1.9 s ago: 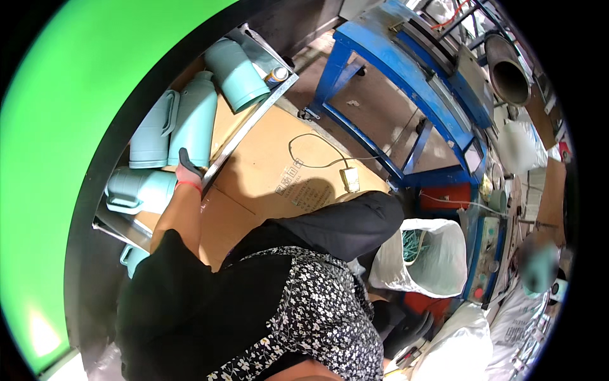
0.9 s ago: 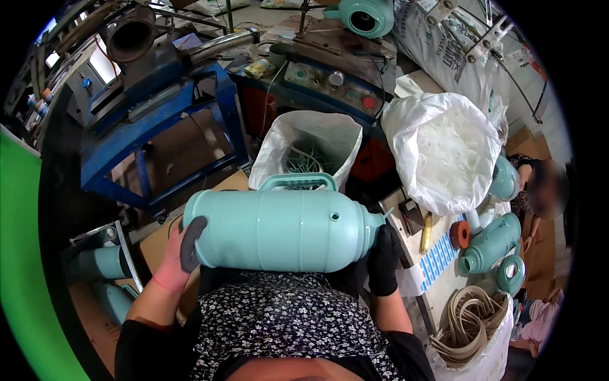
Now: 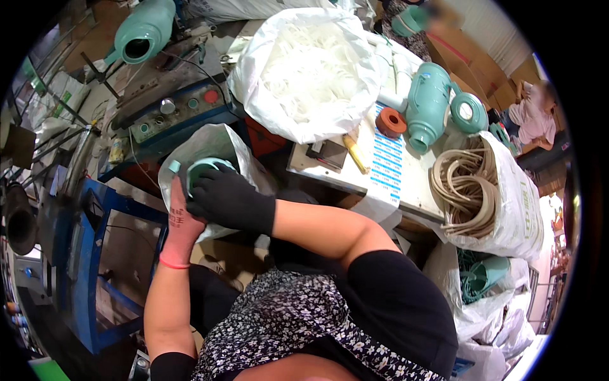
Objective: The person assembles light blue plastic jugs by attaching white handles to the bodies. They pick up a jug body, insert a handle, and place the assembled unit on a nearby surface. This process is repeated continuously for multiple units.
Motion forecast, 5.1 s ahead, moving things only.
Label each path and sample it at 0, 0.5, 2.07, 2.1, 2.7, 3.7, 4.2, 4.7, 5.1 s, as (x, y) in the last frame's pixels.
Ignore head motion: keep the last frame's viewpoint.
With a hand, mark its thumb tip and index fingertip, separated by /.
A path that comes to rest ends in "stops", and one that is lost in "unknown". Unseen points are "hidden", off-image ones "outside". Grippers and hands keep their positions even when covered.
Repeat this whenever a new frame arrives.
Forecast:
light blue plastic jug: (205, 174) (159, 186) (226, 283) (227, 284) (238, 281) (25, 339) (10, 269) hidden hidden
left hand: (212, 202)/(187, 167) (150, 220)/(117, 201) (289, 295)/(271, 255) (291, 295)/(273, 255) (301, 299)/(300, 258) (192, 287)/(178, 279) (189, 291)/(175, 282) (171, 333)/(159, 333) (162, 367)/(160, 364)
right hand: (201, 212)/(199, 201) (316, 81)/(313, 74) (297, 291)/(289, 287) (299, 291)/(291, 287) (311, 292)/(304, 290) (76, 232)/(59, 206) (34, 255)/(21, 237) (156, 257)/(137, 246) (318, 243)/(315, 240)

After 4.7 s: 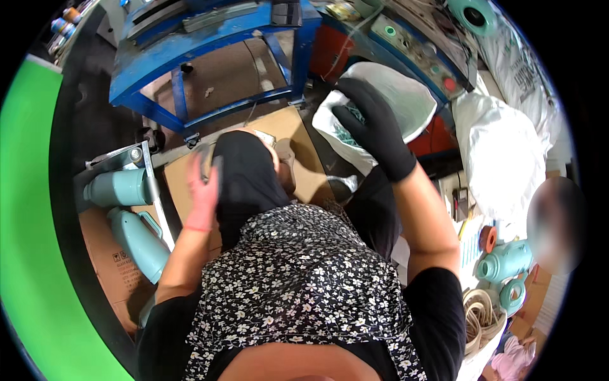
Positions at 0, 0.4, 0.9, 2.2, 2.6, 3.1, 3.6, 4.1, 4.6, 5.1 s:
light blue plastic jug: (473, 14) (473, 14) (473, 14) (473, 14) (473, 14) hidden (363, 67) (207, 207) (247, 248) (304, 223)
cream curved plastic handle: (362, 106) (362, 106) (362, 106) (362, 106) (362, 106) (366, 65) (339, 223) (427, 139) (407, 120) (307, 41)
left hand: (213, 165)/(202, 153) (161, 181)/(160, 175) (218, 177)/(220, 161) (217, 208)/(209, 192) (216, 217)/(208, 197) unknown
right hand: (337, 111)/(338, 85) (372, 238)/(371, 233) (328, 230)/(327, 228) (389, 118)/(386, 104) (358, 129)/(364, 128) (402, 107)/(398, 97) (350, 266)/(344, 259) (442, 222)/(457, 203) (367, 317)/(330, 284) (374, 288)/(347, 262)

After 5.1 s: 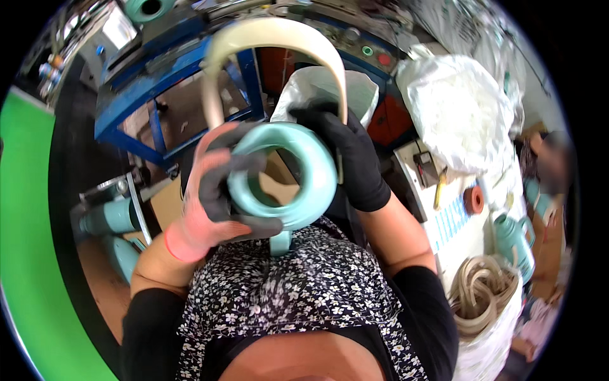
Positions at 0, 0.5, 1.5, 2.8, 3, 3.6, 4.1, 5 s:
light blue plastic jug: (147, 8) (167, 1) outside (391, 14) (395, 19) stops
light blue plastic jug: (284, 176) (321, 184) (519, 199) (499, 185) stops
light blue plastic jug: (124, 257) (124, 257) (124, 257) (124, 257) (124, 257) (124, 257) (125, 243) (229, 128)
cream curved plastic handle: (274, 31) (319, 61) hidden (510, 181) stops
left hand: (278, 227)/(261, 155) (281, 123)/(292, 116) (179, 26)/(183, 12) (362, 20)/(345, 4) (380, 28)/(360, 14) (392, 26)/(369, 14) (159, 235)/(144, 238) (186, 190)/(187, 170)
right hand: (324, 118)/(303, 111) (364, 140)/(351, 126) (509, 270)/(517, 273) (408, 189)/(418, 176) (408, 190)/(418, 176) (412, 188)/(421, 176) (376, 172)/(382, 146) (346, 118)/(347, 106)

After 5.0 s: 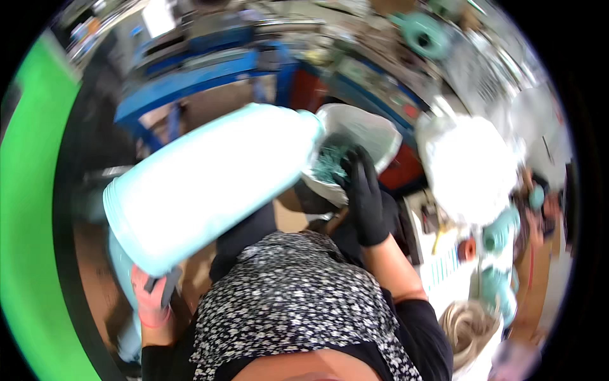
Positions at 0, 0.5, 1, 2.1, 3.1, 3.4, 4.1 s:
light blue plastic jug: (209, 186) (378, 204) (515, 182) (376, 203) (369, 234) (400, 212) (533, 217)
small blue and white sticker: hidden hidden hidden hidden (424, 286) (420, 287) (417, 197)
left hand: (170, 270)/(167, 255) (228, 212)/(225, 192) (359, 158)/(374, 118) (343, 233)/(360, 182) (287, 167)/(288, 160) (306, 108)/(310, 96) (369, 141)/(383, 126)
right hand: (351, 173)/(354, 153) (383, 238)/(370, 225) (366, 160)/(370, 157) (362, 232)/(364, 213) (421, 286)/(430, 280) (417, 290)/(423, 288) (425, 202)/(432, 173)

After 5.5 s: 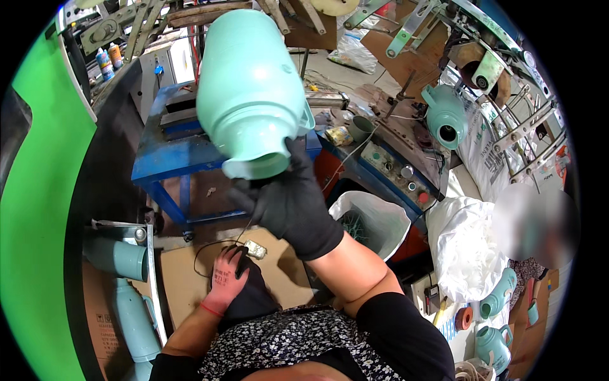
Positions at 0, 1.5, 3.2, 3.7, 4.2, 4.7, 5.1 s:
light blue plastic jug: (445, 114) (445, 114) (445, 114) (445, 114) (445, 114) (449, 114) (454, 141)
light blue plastic jug: (251, 90) (275, 72) (297, 71) stops
left hand: (246, 269)/(239, 248) (257, 121)/(235, 91) (330, 211)/(343, 185) (405, 146)/(430, 138) (393, 118)/(422, 115) (418, 136)/(442, 135) (426, 166)/(452, 161)
right hand: (293, 139)/(246, 138) (360, 289)/(360, 280) (364, 328)/(366, 320) (391, 340)/(399, 332) (456, 360)/(462, 357) outside outside

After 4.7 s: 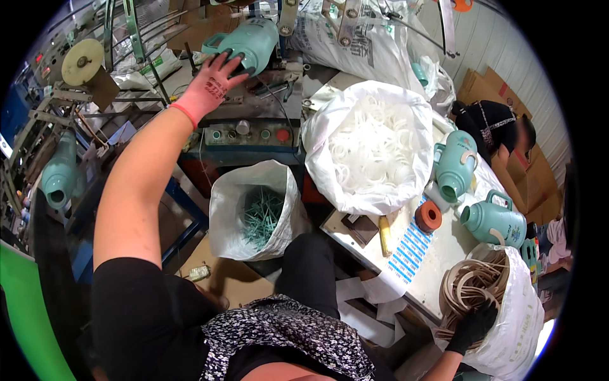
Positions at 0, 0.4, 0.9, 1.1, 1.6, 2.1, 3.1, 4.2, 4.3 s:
light blue plastic jug: (247, 46) (236, 71) (162, 298) (168, 310) (174, 309) (247, 299) (480, 186) (478, 176) (479, 178)
light blue plastic jug: (61, 171) (61, 171) (61, 171) (61, 171) (61, 171) (61, 171) (61, 171) (164, 189) (183, 190)
cream curved plastic handle: hidden (507, 273) (258, 215) (173, 192) (147, 192) (194, 213) hidden hidden hidden
small blue and white sticker: hidden hidden hidden hidden hidden hidden hidden (164, 138) (183, 142)
left hand: (222, 93)/(243, 71) (213, 121)/(226, 95) (165, 322)/(126, 286) (165, 328)/(133, 303) (200, 330)/(152, 298) (200, 273)/(205, 266) (140, 231)/(123, 219) (113, 265)/(87, 250) (127, 265)/(102, 246)
right hand: (476, 309)/(488, 297) (499, 292)/(509, 285) (281, 259)/(280, 251) (213, 232)/(205, 237) (201, 241)/(199, 232) (260, 246)/(247, 235) (487, 251)/(491, 244) (479, 171)/(495, 170) (477, 173)/(494, 177)

